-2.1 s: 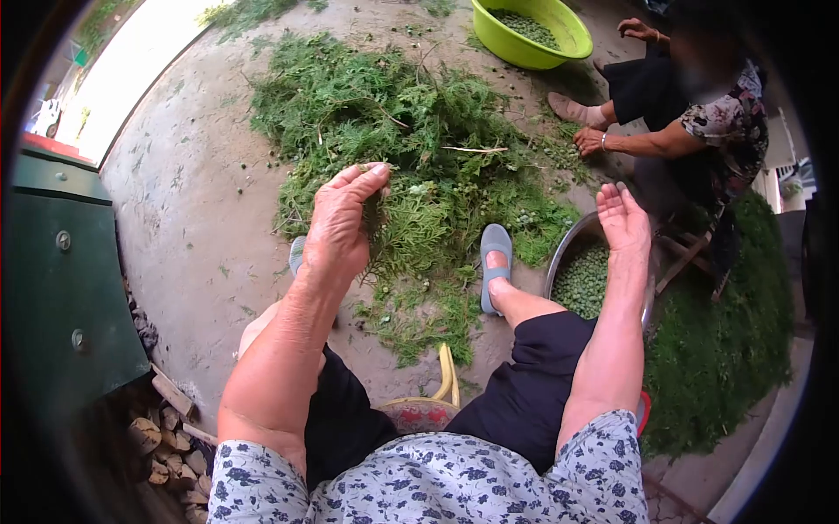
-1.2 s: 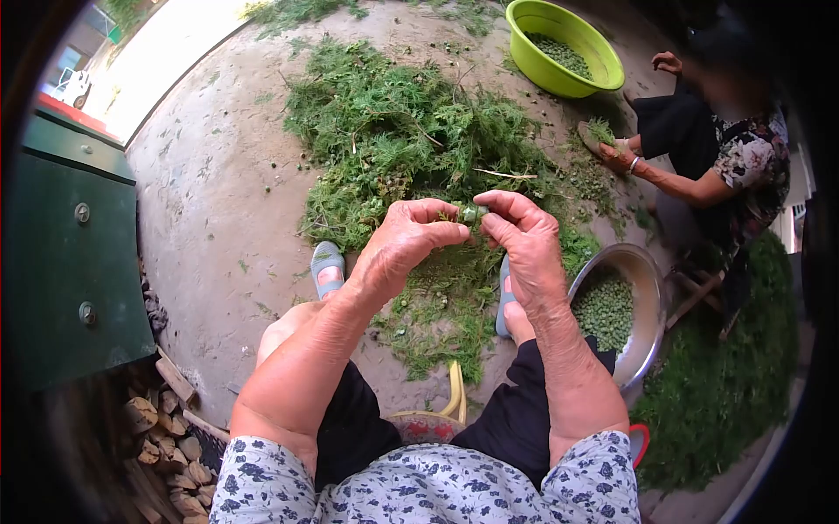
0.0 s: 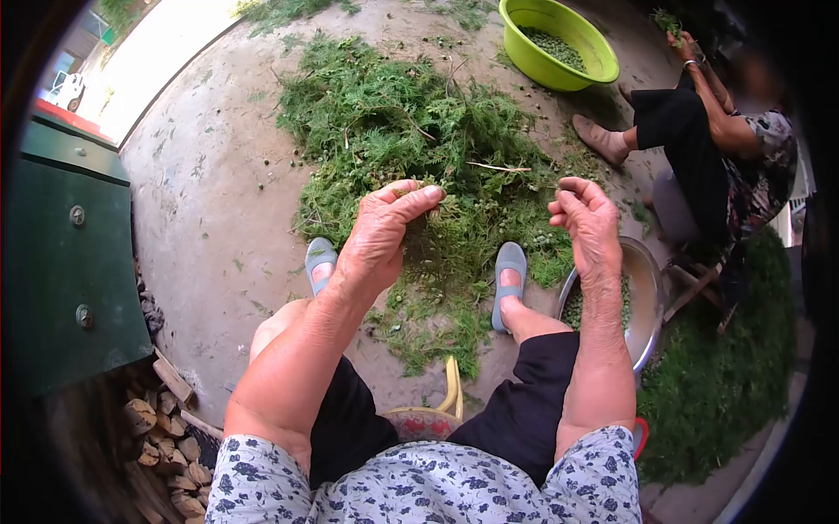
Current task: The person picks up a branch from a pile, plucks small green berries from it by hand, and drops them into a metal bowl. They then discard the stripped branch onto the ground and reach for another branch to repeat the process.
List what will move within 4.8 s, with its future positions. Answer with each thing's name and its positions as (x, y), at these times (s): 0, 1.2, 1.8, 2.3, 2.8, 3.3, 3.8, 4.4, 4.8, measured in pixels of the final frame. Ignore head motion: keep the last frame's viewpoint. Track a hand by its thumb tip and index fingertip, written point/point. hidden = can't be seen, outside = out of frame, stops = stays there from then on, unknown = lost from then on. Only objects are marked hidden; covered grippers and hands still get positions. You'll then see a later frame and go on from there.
green cypress sprig: hidden hidden hidden hidden hidden hidden hidden (396, 234) (394, 210)
left hand: (435, 190)/(435, 193) (353, 181)/(356, 175) (340, 190)/(349, 182) (237, 179)/(248, 175) (272, 167)/(286, 162) (287, 161)/(298, 158) (284, 162)/(293, 160) (284, 161)/(293, 158) (301, 169)/(310, 162)
right hand: (563, 194)/(561, 185) (468, 312)/(469, 308) (402, 183)/(400, 175) (453, 269)/(452, 266) (453, 251)/(461, 230) (434, 272)/(441, 254) (442, 240)/(445, 224) (412, 251)/(411, 235) (415, 208)/(415, 192)

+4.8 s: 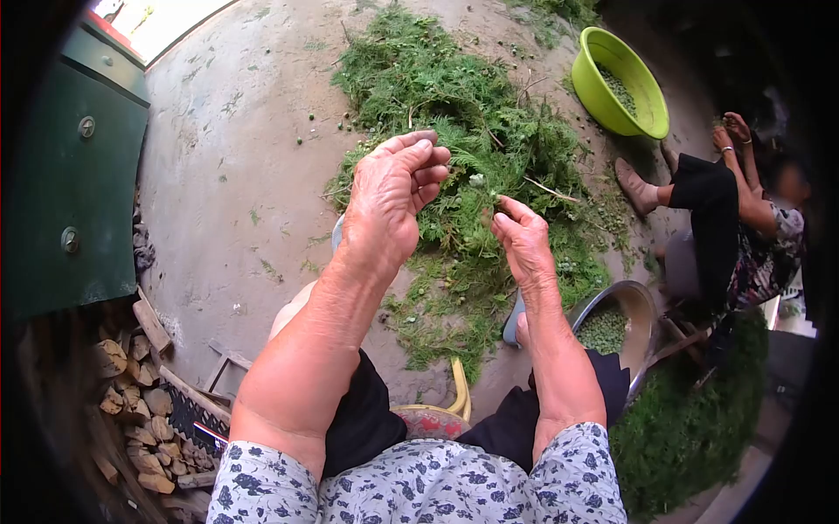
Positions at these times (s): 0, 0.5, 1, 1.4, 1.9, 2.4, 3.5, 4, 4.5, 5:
green cypress sprig: (472, 210) (494, 164) (509, 153) (506, 154) (514, 164) (515, 162) (532, 176) (532, 171) (535, 167) (535, 176)
left hand: (425, 143)/(429, 137) (525, 196)/(522, 185) (524, 171)/(523, 177) (532, 174)/(528, 174) (546, 191)/(542, 180) (538, 182)/(533, 175) (557, 209)/(556, 202) (546, 199)/(546, 198) (547, 197)/(539, 207) (544, 200)/(531, 213)
right hand: (497, 215)/(495, 197) (508, 217)/(511, 184) (534, 208)/(522, 192) (545, 206)/(539, 194) (561, 196)/(559, 194) (553, 251)/(548, 242) (565, 201)/(557, 187) (565, 200)/(552, 195) (575, 192)/(564, 183) (565, 198)/(554, 193)

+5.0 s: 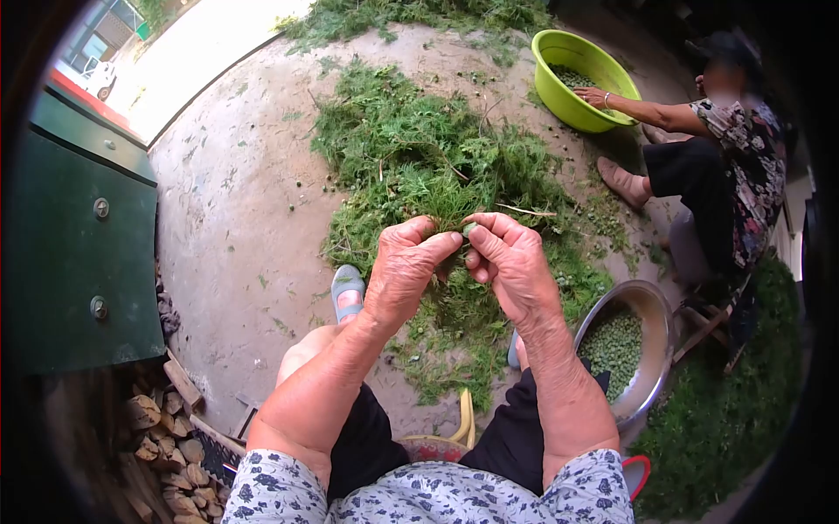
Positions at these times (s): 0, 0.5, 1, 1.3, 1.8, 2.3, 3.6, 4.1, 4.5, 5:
green cypress sprig: (443, 214) (432, 208) (377, 189) (391, 206) (425, 204) (433, 208) (446, 225) (453, 253) (452, 261) (423, 238)
left hand: (456, 234)/(448, 248) (445, 223)/(434, 229) (364, 179)/(367, 187) (360, 181)/(366, 187) (455, 235)/(439, 200) (463, 234)/(465, 227) (469, 255)/(472, 241) (461, 235)/(462, 224) (467, 239)/(469, 231) (396, 207)/(409, 228)
right hand: (476, 227)/(468, 224) (496, 215)/(480, 217) (515, 218)/(506, 220) (470, 250)/(465, 236) (475, 238)/(469, 231) (485, 231)/(482, 222) (486, 229)/(477, 233) (486, 236)/(481, 223) (491, 238)/(481, 231) (643, 276)/(638, 276)

